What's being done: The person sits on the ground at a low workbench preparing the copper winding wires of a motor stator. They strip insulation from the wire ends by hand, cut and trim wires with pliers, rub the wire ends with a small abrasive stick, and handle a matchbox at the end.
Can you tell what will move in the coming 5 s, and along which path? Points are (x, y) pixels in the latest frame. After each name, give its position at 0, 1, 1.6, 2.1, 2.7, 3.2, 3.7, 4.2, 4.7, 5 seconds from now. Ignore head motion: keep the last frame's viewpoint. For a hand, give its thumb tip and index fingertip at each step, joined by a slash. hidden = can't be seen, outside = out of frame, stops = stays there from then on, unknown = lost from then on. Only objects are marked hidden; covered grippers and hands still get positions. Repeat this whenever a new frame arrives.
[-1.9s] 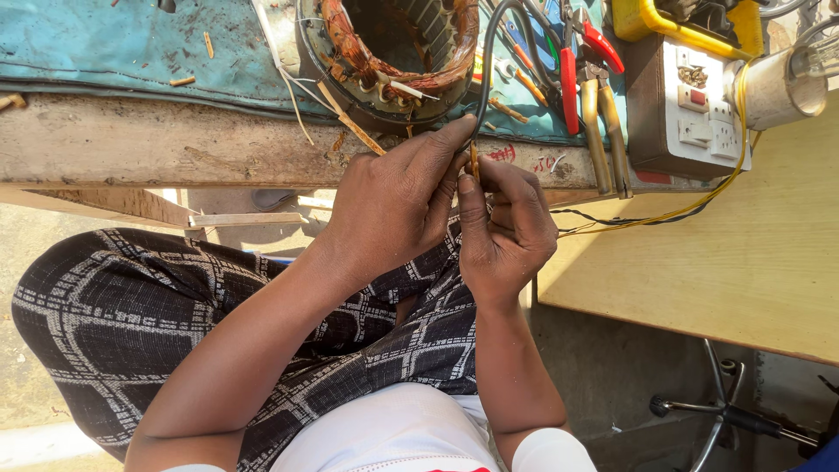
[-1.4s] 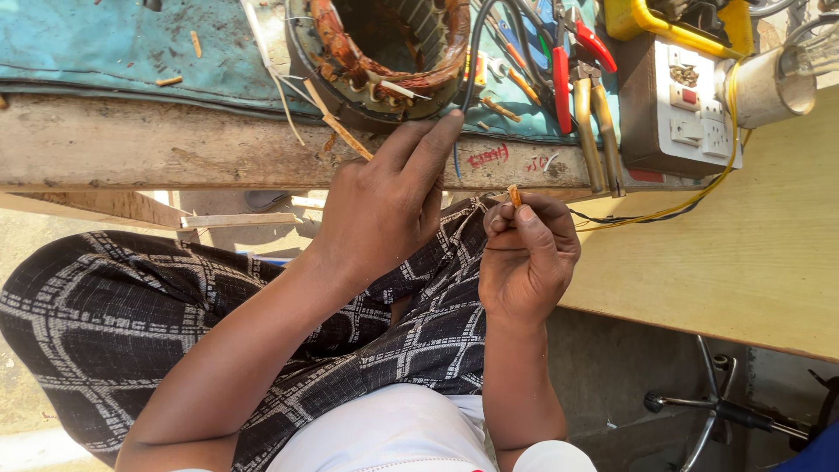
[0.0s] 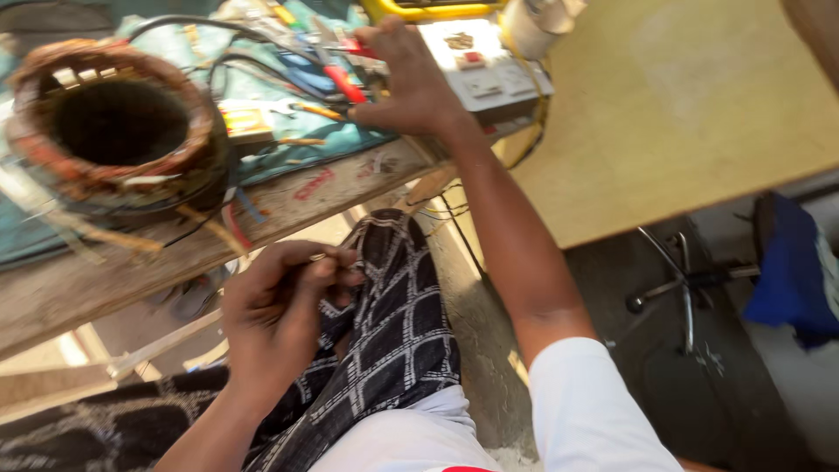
red-handled wire cutter: (343, 60) (417, 272) (401, 282) (403, 282) (399, 278) (386, 262) (385, 258) (406, 241) (337, 84) (303, 63)
small orange insulation sleeve: (317, 257) (356, 264) (368, 280) (369, 281) (364, 275) (350, 261) (346, 259) (343, 259) (340, 235) (338, 222)
left hand: (323, 265)/(335, 257) (346, 274)/(353, 266) (358, 285)/(360, 274) (360, 291)/(358, 277) (350, 287)/(351, 275) (338, 272)/(340, 262) (333, 268)/(338, 251) (334, 265)/(344, 255) (355, 275)/(357, 261) (343, 286)/(345, 277)
right hand: (348, 111)/(347, 17) (412, 288)/(402, 242) (413, 299)/(391, 234) (418, 305)/(384, 241) (397, 290)/(388, 254) (386, 270)/(376, 240) (390, 272)/(370, 219) (397, 260)/(387, 234) (329, 113)/(337, 55) (358, 135)/(364, 111)

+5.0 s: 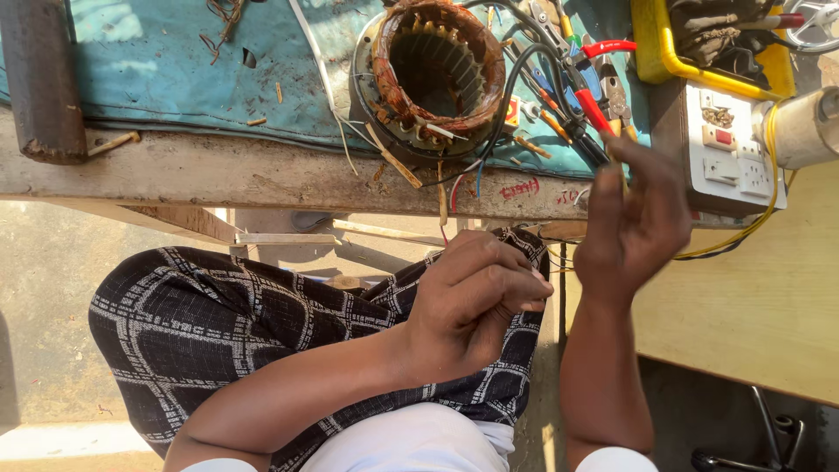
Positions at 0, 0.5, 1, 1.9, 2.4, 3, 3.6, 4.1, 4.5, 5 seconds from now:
small orange insulation sleeve: (536, 232) (540, 211) (541, 190) (610, 218) (596, 209) (587, 209) (571, 199) (559, 192) (550, 187) (531, 186)
black cable with coloured leads: (507, 94) (507, 94) (525, 98) (520, 108) (518, 113) (519, 111) (514, 104) (524, 87) (528, 99) (528, 103)
left hand: (523, 294)/(539, 291) (401, 311)/(372, 255) (508, 231)/(523, 179) (531, 219)/(547, 175) (534, 228)/(550, 179) (531, 225)/(544, 181) (531, 212)/(548, 137) (506, 195)/(513, 135) (502, 208)/(506, 146) (498, 190)/(502, 136)
right hand: (610, 167)/(620, 145) (525, 226)/(525, 219) (514, 208)/(529, 194) (618, 220)/(627, 215) (602, 216)/(617, 210) (592, 215)/(607, 209) (563, 190)/(578, 179) (539, 171)/(552, 160) (533, 182)/(571, 164) (532, 215)/(559, 202)

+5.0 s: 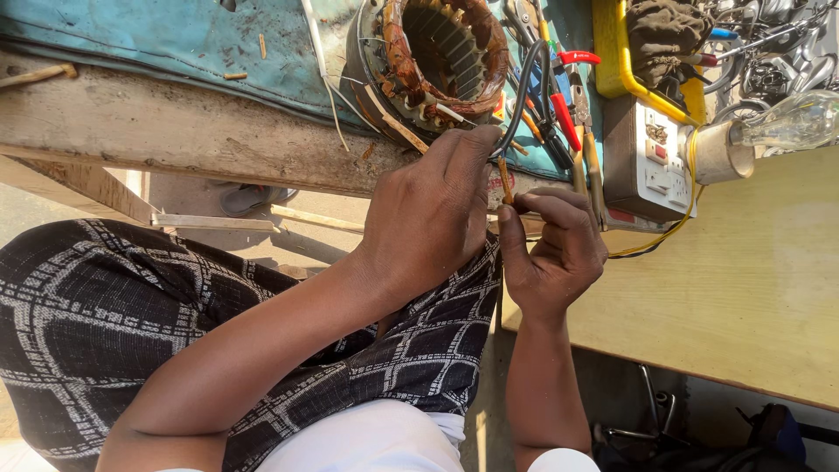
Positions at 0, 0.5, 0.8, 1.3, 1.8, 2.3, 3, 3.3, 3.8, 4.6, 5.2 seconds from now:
small orange insulation sleeve: (506, 181) (513, 178) (504, 161) hidden hidden hidden hidden hidden hidden hidden hidden
black cable with coloured leads: (522, 98) (517, 95) (517, 97) (511, 97) (513, 97) (513, 83) (520, 74) (521, 72) (522, 71) (521, 65) (515, 67)
left hand: (480, 183)/(492, 128) (483, 186)/(498, 131) (491, 201)/(516, 160) (485, 199)/(508, 155) (496, 201)/(516, 162) (482, 162)/(481, 138) (475, 155)/(468, 138) (476, 152)/(463, 136) (481, 155)/(471, 140) stops
right hand: (504, 210)/(532, 198) (526, 204)/(551, 204) (513, 206)/(550, 203) (525, 188)/(562, 190) (528, 183)/(561, 195) (508, 146)/(547, 141) (494, 132)/(502, 111) (492, 130)/(502, 117) (501, 134)/(510, 120) (503, 130)/(480, 108) (505, 119)/(485, 98)

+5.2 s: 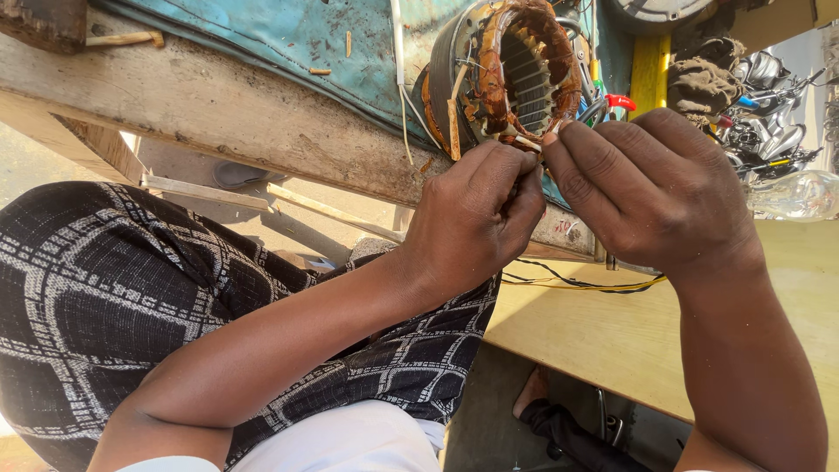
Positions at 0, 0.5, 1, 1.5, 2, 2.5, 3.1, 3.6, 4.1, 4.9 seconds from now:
left hand: (536, 184)/(530, 169) (538, 185)/(534, 169) (541, 188)/(537, 174) (540, 191)/(543, 161) (515, 175)/(511, 160) (534, 192)/(533, 169) stops
right hand: (570, 158)/(557, 135) (558, 155)/(570, 149) (584, 142)/(584, 151) (599, 169)/(571, 143) (540, 137)/(539, 141) (568, 167)/(568, 139) (560, 158)/(573, 159) (589, 171)/(570, 145) (565, 164)/(575, 165) (569, 169)/(566, 153)

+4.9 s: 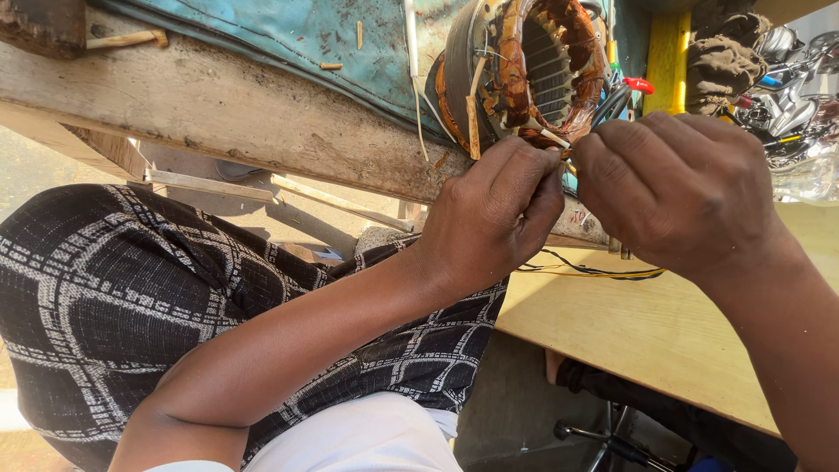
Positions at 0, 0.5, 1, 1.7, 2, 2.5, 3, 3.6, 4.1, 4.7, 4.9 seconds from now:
yellow-handled pliers: (614, 231) (614, 231) (614, 231) (614, 231) (714, 183) (729, 221) (734, 187) (701, 168) (717, 180) (729, 160) (732, 164)
black cable with coloured leads: (611, 102) (612, 104) (613, 105) (597, 118) (592, 112) (603, 109) (609, 109) stops
left hand: (555, 184)/(555, 163) (556, 181)/(554, 163) (556, 185)/(557, 161) (543, 166)/(539, 155) (537, 157)/(530, 148) (546, 169)/(544, 151) (551, 182)/(552, 154) (554, 185)/(556, 153) (556, 184)/(559, 149) stops
right hand: (587, 158)/(585, 141) (605, 150)/(603, 139) (593, 145)/(603, 142) (625, 198)/(644, 188) (603, 200)/(621, 187) (642, 272)/(640, 242) (724, 225)/(714, 215) (747, 196)/(748, 201) (714, 213)/(773, 176) (757, 189)/(771, 140) (747, 196)/(769, 119)

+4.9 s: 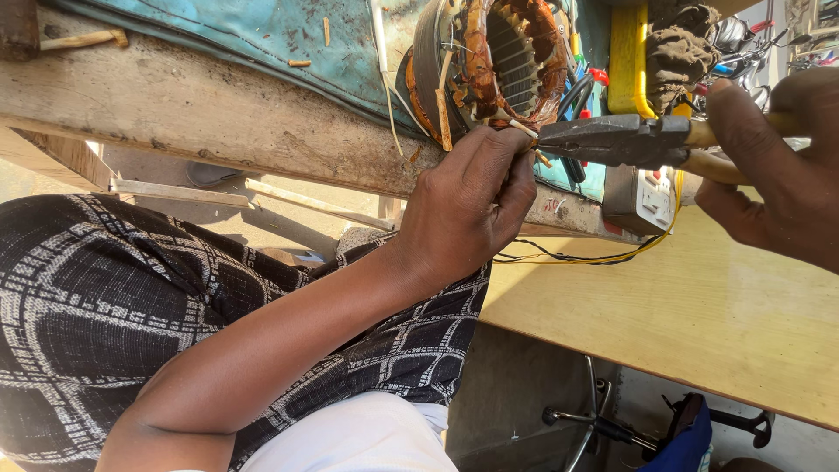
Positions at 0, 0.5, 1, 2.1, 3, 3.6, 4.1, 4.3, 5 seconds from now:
yellow-handled pliers: (682, 144) (671, 154) (595, 125) (606, 108) stops
copper-wound motor stator: (496, 63) (489, 58) (482, 56) (504, 57) (494, 45) (487, 47) (491, 47) (490, 49) (491, 54)
black cable with coloured leads: (573, 96) (570, 94) (563, 91) (560, 72) (566, 77) (567, 82) (576, 85) (578, 84) (567, 84)
left hand: (528, 167)/(527, 136) (526, 163)/(520, 136) (516, 161)/(509, 141) (502, 199)/(535, 117) (491, 148)/(506, 120) (493, 145)/(499, 111) (489, 141)/(494, 115) (490, 138)/(489, 119) (474, 149)/(486, 128)
right hand: (703, 177)/(717, 103) (649, 182)/(673, 155) (582, 156)/(609, 136) (503, 137)/(523, 123) (523, 147)/(533, 137) (529, 148)/(530, 129) (535, 141)/(534, 138) (534, 134)/(535, 140) (534, 168)/(566, 147)

